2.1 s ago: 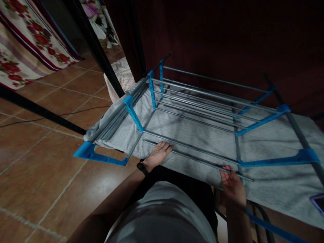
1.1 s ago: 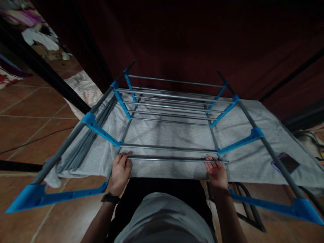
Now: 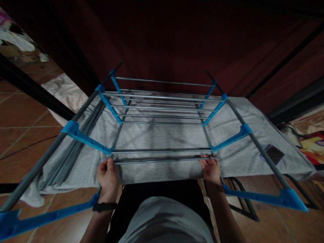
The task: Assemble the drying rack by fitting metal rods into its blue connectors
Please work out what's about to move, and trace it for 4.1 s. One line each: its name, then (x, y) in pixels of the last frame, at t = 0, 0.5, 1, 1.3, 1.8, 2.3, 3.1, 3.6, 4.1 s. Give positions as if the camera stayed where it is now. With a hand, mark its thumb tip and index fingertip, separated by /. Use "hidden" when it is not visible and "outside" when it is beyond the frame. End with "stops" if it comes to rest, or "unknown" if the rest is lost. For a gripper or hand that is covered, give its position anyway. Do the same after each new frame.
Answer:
left hand: (111, 160)/(111, 162) (108, 161)/(109, 163) (110, 160)/(108, 161) (110, 160)/(110, 163) (108, 161)/(106, 163) (118, 161)/(118, 160) (147, 168)/(147, 165) (149, 167)/(148, 168) (150, 169)/(149, 166)
right hand: (210, 157)/(213, 157) (209, 157)/(217, 155) (212, 157)/(216, 157) (213, 157)/(212, 158) (209, 157)/(208, 158) (195, 160)/(195, 159) (185, 167)/(186, 164) (184, 166)/(185, 168) (180, 167)/(181, 165)

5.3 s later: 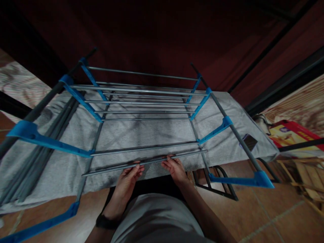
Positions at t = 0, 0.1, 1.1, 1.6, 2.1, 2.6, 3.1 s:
gray metal rod: (151, 161) (152, 161) (152, 163) (152, 162) (154, 165) (154, 164) (160, 161)
right hand: (169, 158)/(170, 158) (169, 158)/(170, 157) (169, 158)/(169, 157) (182, 151)/(181, 150) (195, 152)/(196, 151) (193, 153)/(195, 153) (187, 151)/(188, 151)

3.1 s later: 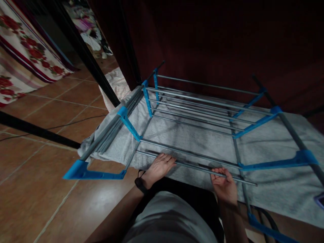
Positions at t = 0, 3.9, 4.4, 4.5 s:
left hand: (175, 166)/(176, 162) (144, 150)/(144, 149) (145, 151)/(145, 151) (145, 151)/(145, 152)

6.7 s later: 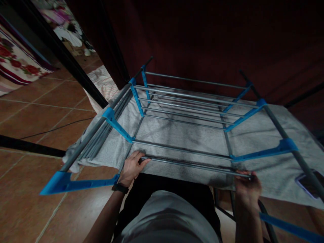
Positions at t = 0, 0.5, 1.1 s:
gray metal rod: (193, 167) (193, 166) (200, 164)
left hand: (148, 159)/(145, 158) (148, 158)/(144, 158) (145, 153)/(143, 156)
right hand: (252, 172)/(252, 176) (249, 172)/(251, 174) (261, 170)/(262, 172)

